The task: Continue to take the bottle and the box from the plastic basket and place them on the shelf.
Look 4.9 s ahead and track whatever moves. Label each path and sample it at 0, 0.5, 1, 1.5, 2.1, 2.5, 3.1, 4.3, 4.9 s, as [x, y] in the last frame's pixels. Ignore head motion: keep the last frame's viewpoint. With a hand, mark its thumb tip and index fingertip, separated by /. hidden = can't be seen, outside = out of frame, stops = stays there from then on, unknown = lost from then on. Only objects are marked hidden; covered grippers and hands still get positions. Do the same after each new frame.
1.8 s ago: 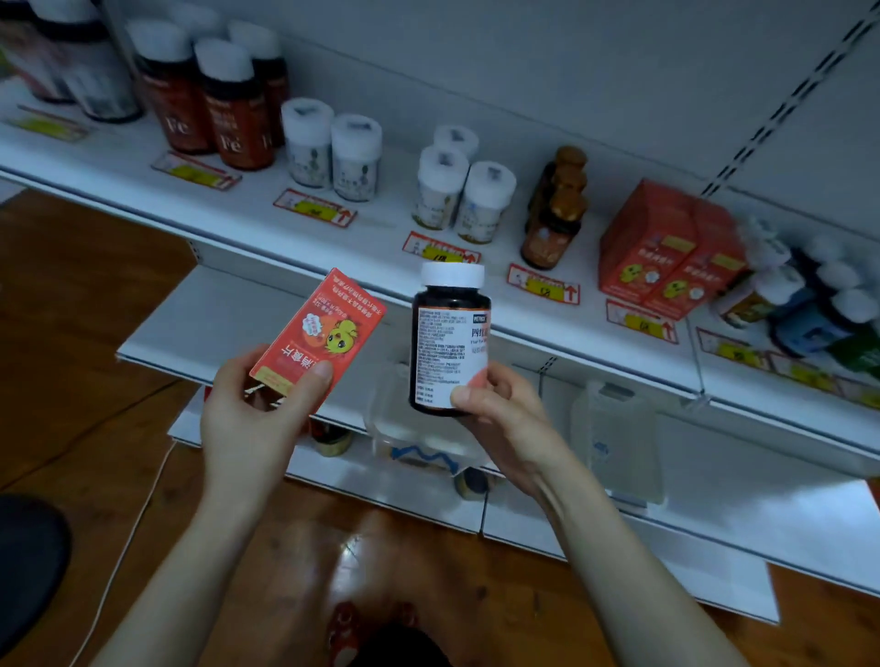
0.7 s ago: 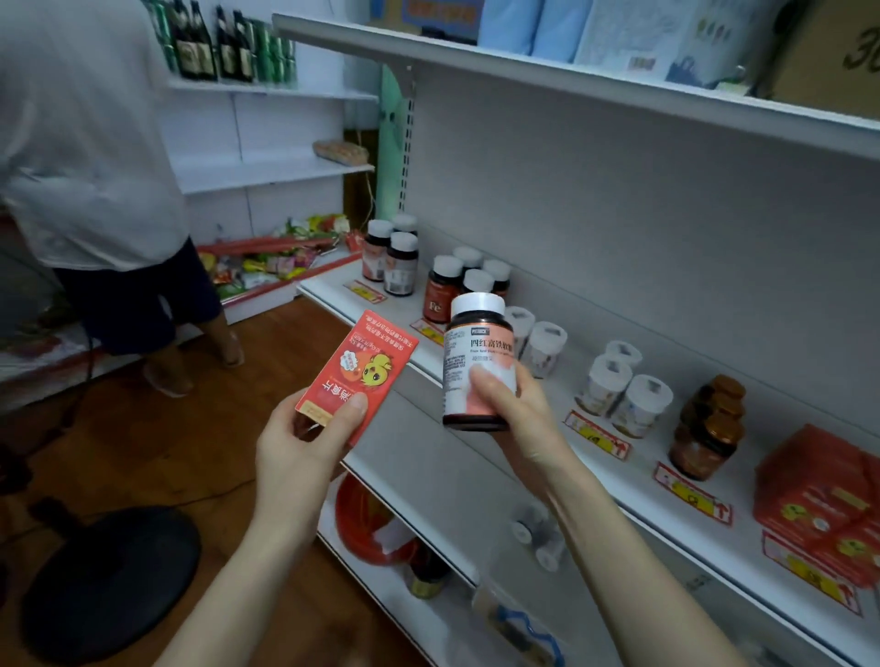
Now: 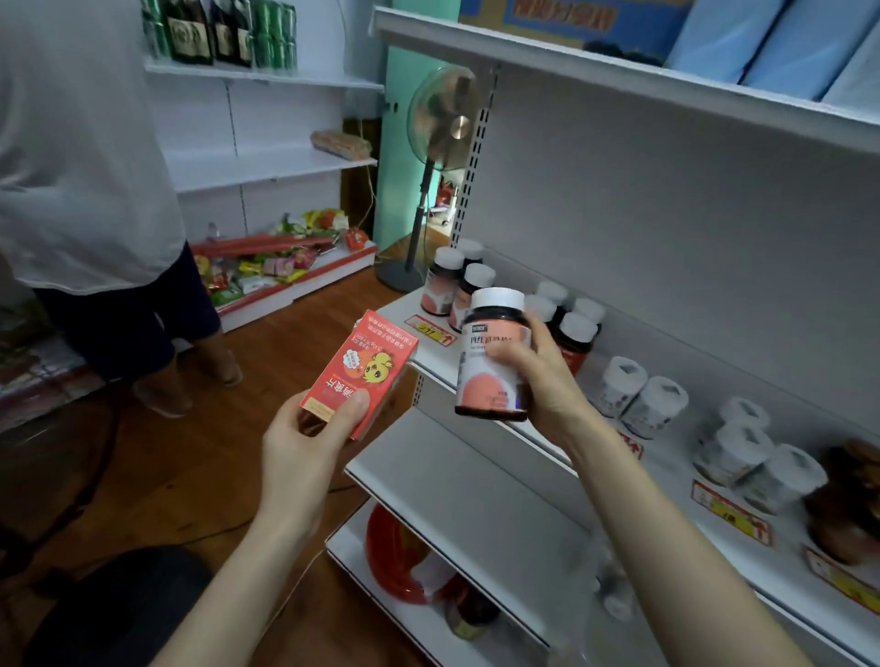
dark bottle with pink and white label and white cap: [494, 355] [467, 288] [514, 220] [496, 254] [491, 262] [492, 265] [492, 265] hidden hidden
red box with yellow cartoon figure: [360, 373] [375, 304] [404, 263] [393, 257] [391, 259] [397, 255] [525, 303] outside outside
left hand: [364, 400]/[343, 382] [380, 314]/[358, 314] [412, 266]/[390, 273] [393, 263]/[382, 269] [391, 266]/[381, 270] [394, 263]/[386, 267] [501, 313]/[499, 305] outside outside
right hand: [479, 357]/[489, 311] [463, 265]/[468, 261] [517, 203]/[538, 192] [492, 258]/[511, 251] [486, 267]/[497, 270] [500, 227]/[507, 226] [560, 289]/[552, 288] outside outside

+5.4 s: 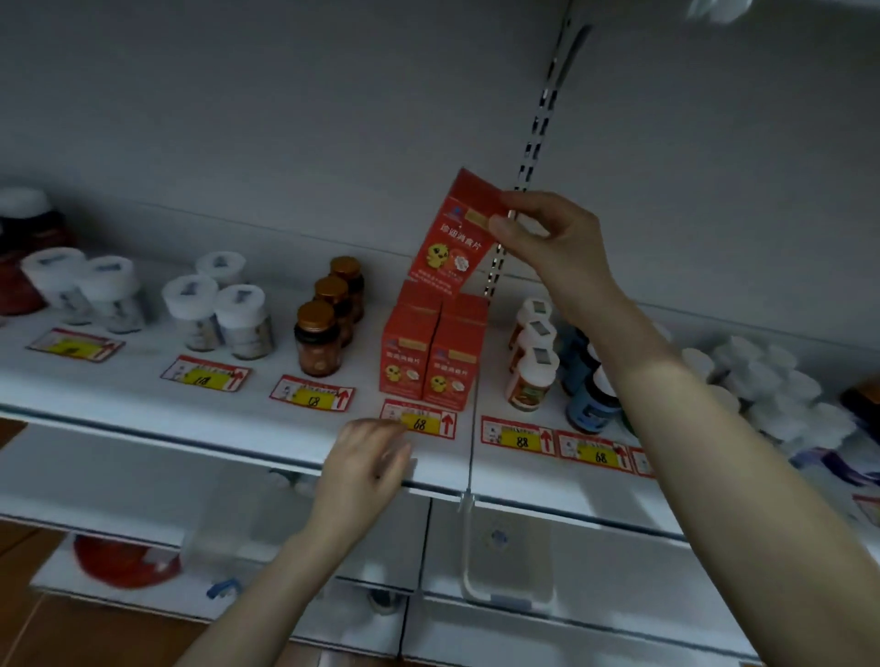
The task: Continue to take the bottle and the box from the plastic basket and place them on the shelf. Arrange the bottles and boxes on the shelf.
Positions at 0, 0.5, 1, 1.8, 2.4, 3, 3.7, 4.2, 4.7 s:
red box with yellow cartoon figure: [458, 237] [438, 250] [426, 274] stops
small white bottle with printed label: hidden hidden hidden hidden [294, 482] [294, 482] [292, 483] [318, 471] [280, 468]
left hand: [406, 442]/[403, 432] [415, 458]/[404, 455] [415, 459]/[403, 453] [414, 464]/[402, 465] [298, 572]/[294, 572] outside/[180, 666] [207, 558]/[205, 563] [225, 529]/[223, 537] [232, 528]/[235, 517]
right hand: [492, 220]/[499, 194] [449, 239]/[453, 221] [434, 280]/[434, 264] [454, 259]/[443, 253] [385, 364]/[384, 354] [291, 575]/[301, 558] [283, 495]/[301, 485] [294, 481]/[327, 470] [268, 493]/[289, 467]

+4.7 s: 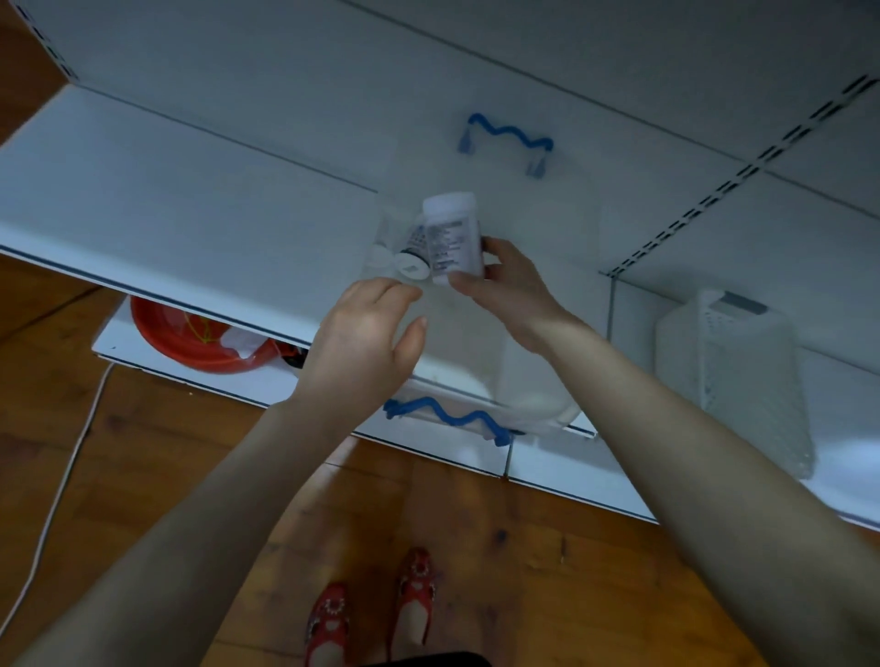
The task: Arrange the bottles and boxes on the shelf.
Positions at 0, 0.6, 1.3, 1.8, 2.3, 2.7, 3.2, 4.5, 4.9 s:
small white bottle with printed label: [452, 239] [377, 286] [301, 266] [292, 271] [317, 308] [200, 342] hidden hidden hidden
small white bottle with printed label: [415, 253] [415, 253] [420, 246] [419, 246] [431, 230] [456, 309] hidden hidden hidden
left hand: [421, 316]/[410, 301] [386, 271]/[333, 226] [291, 247]/[249, 213] [284, 252]/[237, 213] [308, 276]/[252, 219] [136, 261]/[120, 175] unknown
right hand: [447, 274]/[467, 242] [437, 324]/[434, 289] [404, 254]/[426, 255] [404, 256]/[432, 260] [427, 269]/[437, 247] [442, 548]/[447, 343] unknown

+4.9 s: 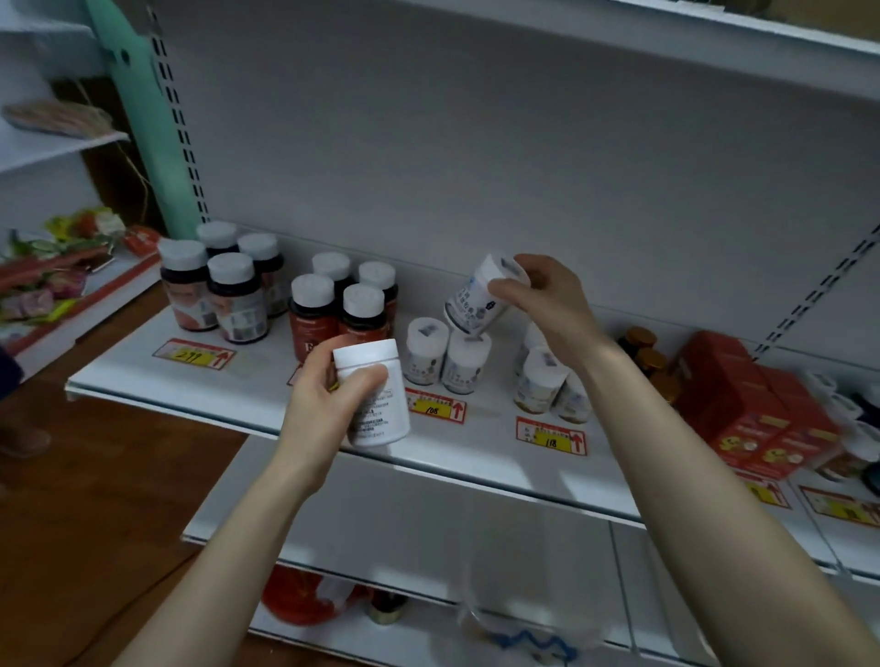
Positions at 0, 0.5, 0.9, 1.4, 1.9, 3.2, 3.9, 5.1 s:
small white bottle with printed label: [371, 393] [359, 362] [352, 357] [352, 356] [352, 359] [390, 312] [457, 310] [467, 318]
small white bottle with printed label: [485, 294] [452, 283] [437, 302] [431, 308] [434, 310] hidden [429, 310] [429, 310]
left hand: [383, 372]/[372, 344] [371, 338]/[355, 316] [364, 337]/[344, 314] [363, 334]/[343, 313] [368, 337]/[344, 315] [351, 315]/[381, 314] [426, 385]/[397, 362] [423, 448]/[393, 443]
right hand: [490, 286]/[499, 283] [451, 282]/[448, 255] [436, 312]/[428, 292] [432, 302]/[426, 299] [443, 303]/[431, 297] [423, 268]/[398, 278] [469, 278]/[469, 272] [464, 312]/[474, 310]

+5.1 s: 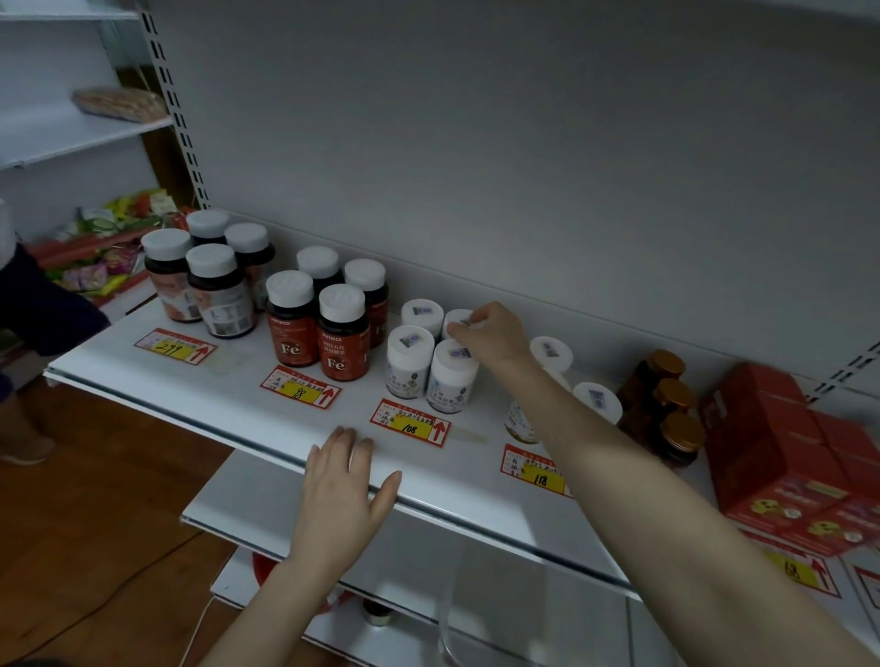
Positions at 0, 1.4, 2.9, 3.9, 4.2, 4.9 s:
left hand: [391, 473]/[364, 461] [347, 581]/[334, 556] [106, 287]/[107, 245] [167, 216]/[190, 219] [149, 204]/[196, 225] [166, 268]/[175, 229]
right hand: [455, 321]/[470, 318] [485, 483]/[493, 461] [211, 242]/[235, 238] [240, 218]/[259, 225] [234, 207]/[243, 222] [190, 260]/[216, 245]

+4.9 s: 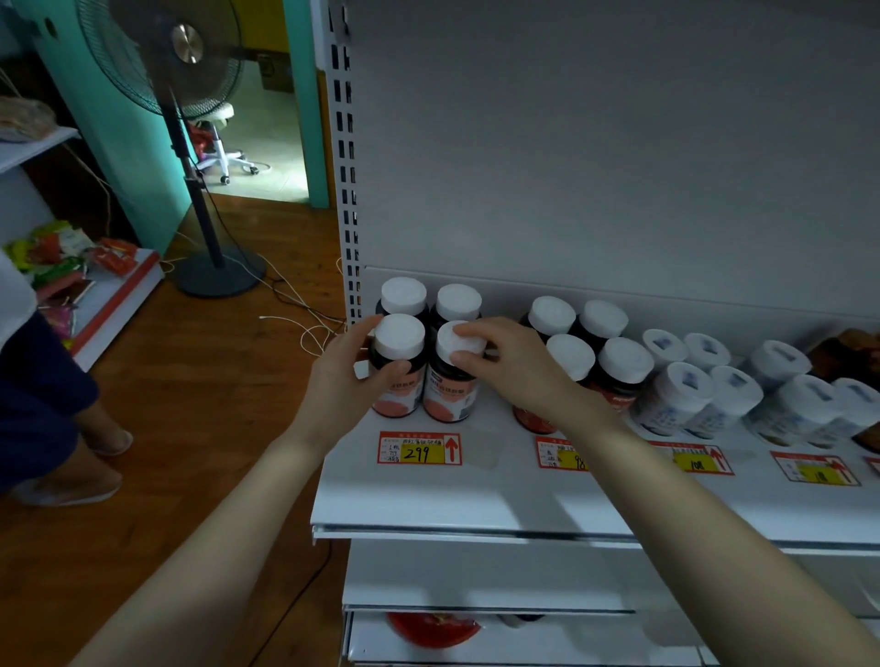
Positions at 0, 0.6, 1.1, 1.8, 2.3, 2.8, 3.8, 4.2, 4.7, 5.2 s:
left hand: [403, 363]/[383, 312] [427, 360]/[406, 309] [574, 310]/[542, 284] [564, 314]/[538, 293] [585, 371]/[564, 329] [585, 371]/[567, 326] [706, 388]/[679, 357] [701, 394]/[674, 379] [680, 353]/[658, 332] [682, 360]/[661, 336]
right hand: [451, 351]/[451, 323] [491, 340]/[491, 309] [651, 305]/[650, 285] [624, 310]/[613, 294] [624, 364]/[615, 343] [624, 364]/[614, 343] [774, 381]/[766, 368] [743, 394]/[724, 383] [738, 354]/[711, 340] [730, 362]/[703, 343]

